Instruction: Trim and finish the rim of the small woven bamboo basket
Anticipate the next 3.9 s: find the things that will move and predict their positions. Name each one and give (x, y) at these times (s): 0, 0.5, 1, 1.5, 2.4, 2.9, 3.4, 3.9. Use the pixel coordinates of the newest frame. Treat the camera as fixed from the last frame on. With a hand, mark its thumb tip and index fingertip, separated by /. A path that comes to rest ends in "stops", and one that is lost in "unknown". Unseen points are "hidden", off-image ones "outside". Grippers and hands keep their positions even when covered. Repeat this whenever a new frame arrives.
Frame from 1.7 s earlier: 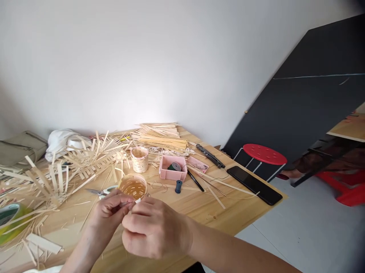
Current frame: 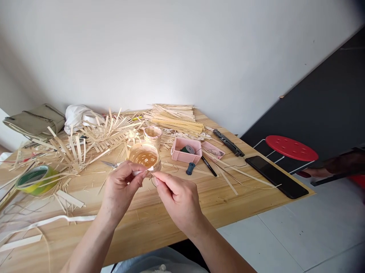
needle with dark thread: (153, 178) (154, 179) (154, 178) (154, 178) (153, 181) (156, 181) (158, 186) (155, 186)
left hand: (145, 173)/(146, 174) (146, 174)/(147, 171) (145, 173)/(149, 173) (146, 172)/(150, 173) (147, 173)/(151, 172) (146, 177)/(151, 177) (145, 184)/(154, 181) (144, 185)/(151, 184)
right hand: (160, 179)/(150, 176) (160, 178)/(150, 173) (161, 177)/(150, 175) (162, 177)/(152, 176) (160, 182)/(158, 188) (169, 165)/(165, 171) (162, 177)/(169, 190) (161, 179)/(164, 192)

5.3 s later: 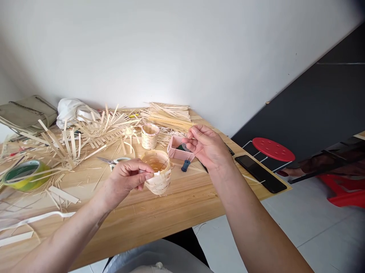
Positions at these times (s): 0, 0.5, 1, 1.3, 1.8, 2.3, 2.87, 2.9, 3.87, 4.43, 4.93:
small woven bamboo basket: (156, 171) (158, 171) (156, 175) (159, 178) (156, 177) (155, 172) (151, 160) (150, 160) (150, 162) (153, 165) (153, 164)
needle with dark thread: (173, 154) (174, 155) hidden hidden hidden hidden (161, 177) (162, 175) hidden hidden hidden
long white binding strip: (54, 213) (54, 214) (58, 211) (55, 213) (52, 215) (53, 213) (55, 212) (55, 212) (61, 210) (56, 212) (51, 215)
left hand: (153, 176)/(154, 176) (157, 177)/(156, 178) (160, 177)/(154, 177) (161, 176)/(156, 176) (160, 177)/(155, 179) (159, 177)/(151, 179) (142, 184)/(154, 187) (141, 185)/(154, 187) (145, 187)/(151, 189) (149, 186)/(156, 187) (151, 184)/(157, 186)
right hand: (188, 128)/(193, 133) (189, 130)/(193, 133) (160, 175)/(164, 180) (161, 173)/(165, 180) (160, 172)/(164, 181) (158, 172)/(163, 180) (182, 167)/(161, 172) (183, 167)/(160, 170) (163, 175)/(170, 184) (164, 172)/(166, 182) (165, 171)/(168, 181)

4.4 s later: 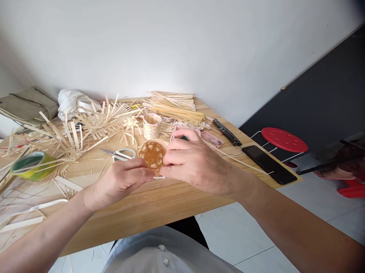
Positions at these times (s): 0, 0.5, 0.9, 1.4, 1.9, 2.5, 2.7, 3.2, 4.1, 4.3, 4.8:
small woven bamboo basket: (153, 155) (153, 155) (153, 154) (158, 160) (156, 161) (154, 160) (151, 155) (148, 143) (148, 145) (145, 142) (128, 137)
needle with dark thread: hidden hidden hidden hidden hidden hidden hidden hidden hidden (147, 164) (148, 173)
long white binding strip: (52, 202) (47, 206) (45, 206) (37, 212) (44, 208) (41, 209) (41, 207) (45, 205) (54, 202) (57, 201) (52, 202)
left hand: (149, 176)/(156, 178) (150, 175)/(157, 176) (149, 173)/(157, 177) (153, 174)/(160, 181) (155, 177)/(165, 181) (150, 172)/(158, 179) (150, 170)/(157, 176) (146, 158)/(150, 165) (146, 158)/(150, 162) (143, 157)/(147, 159) (131, 150)/(135, 153)
right hand: (164, 162)/(167, 173) (165, 162)/(168, 172) (163, 164)/(165, 171) (161, 165)/(170, 174) (159, 168)/(170, 178) (157, 161)/(166, 173) (155, 160)/(164, 169) (145, 164)/(153, 172) (141, 182)/(145, 190) (146, 187)/(141, 199) (163, 212)/(147, 210)

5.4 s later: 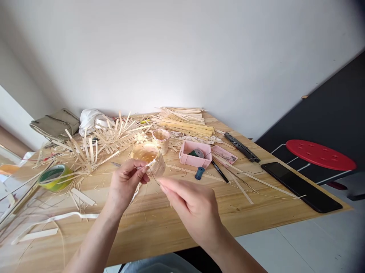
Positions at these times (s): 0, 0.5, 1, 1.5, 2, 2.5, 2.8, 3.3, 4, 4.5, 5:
small woven bamboo basket: (148, 158) (152, 160) (151, 159) (150, 158) (151, 157) (149, 155) (152, 158) (157, 160) (164, 168) (167, 174) (168, 175)
needle with dark thread: (155, 177) (157, 170) (157, 170) (157, 170) (162, 180) (161, 181) (163, 182) (167, 184) (172, 191) (184, 165) (185, 163)
long white binding strip: (71, 214) (75, 213) (77, 212) (76, 213) (81, 212) (81, 213) (81, 213) (79, 216) (79, 216) (74, 216) (74, 216)
left hand: (148, 167)/(147, 167) (152, 169)/(149, 170) (153, 170)/(151, 171) (152, 171)/(151, 172) (157, 175)/(160, 176) (153, 173)/(159, 173) (155, 177)/(161, 177) (158, 180)/(166, 178) (162, 186)/(168, 188) (169, 182)/(165, 182) (168, 182)/(166, 183)
right hand: (168, 187)/(156, 187) (164, 172)/(157, 182) (164, 172)/(159, 183) (164, 173)/(159, 182) (169, 178)/(166, 188) (165, 180)/(162, 181) (165, 178)/(164, 186) (172, 170)/(173, 182) (181, 152)/(182, 160) (196, 132)/(198, 139) (202, 134)/(206, 140)

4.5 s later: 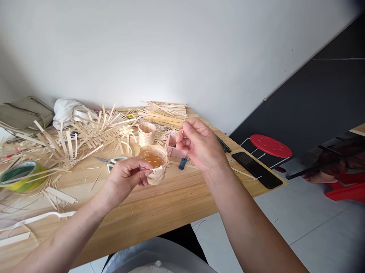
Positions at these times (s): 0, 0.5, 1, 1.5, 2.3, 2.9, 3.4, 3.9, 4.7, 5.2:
small woven bamboo basket: (153, 164) (154, 165) (148, 166) (148, 173) (150, 174) (152, 175) (151, 178) stops
long white binding strip: (51, 213) (50, 213) (50, 214) (51, 213) (57, 213) (60, 213) (110, 203) (108, 205) (110, 204) (110, 204)
left hand: (155, 171)/(152, 172) (155, 171)/(152, 172) (148, 174)/(150, 177) (151, 177)/(150, 174) (145, 190)/(140, 190) (142, 182)/(143, 185) (143, 172)/(140, 178) (149, 174)/(146, 179) (149, 176)/(149, 180) (148, 175)/(151, 180)
right hand: (180, 122)/(182, 130) (186, 125)/(189, 131) (159, 167)/(158, 168) (155, 174)/(153, 183) (159, 173)/(158, 181) (159, 174)/(159, 181) (159, 177)/(157, 183) stops

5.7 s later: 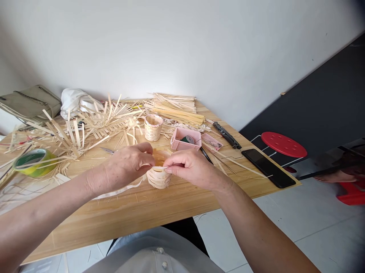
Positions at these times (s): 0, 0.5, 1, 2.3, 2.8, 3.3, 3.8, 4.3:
small woven bamboo basket: (159, 170) (157, 171) (152, 172) (152, 151) (149, 152) (146, 152) (147, 154) (148, 156)
long white binding strip: (117, 192) (114, 193) (115, 192) (34, 204) (40, 203) (47, 200) stops
left hand: (151, 163)/(153, 172) (148, 165)/(153, 168) (151, 168)/(149, 176) (151, 164)/(153, 170) (144, 172)/(148, 175) (141, 171)/(146, 175) (142, 175)/(147, 177) (145, 176)/(150, 178)
right hand: (166, 168)/(164, 175) (166, 167)/(164, 173) (160, 170)/(158, 176) (159, 166)/(154, 166) (165, 157)/(163, 169) (159, 160)/(163, 171) (157, 163)/(162, 174) (157, 165)/(159, 174)

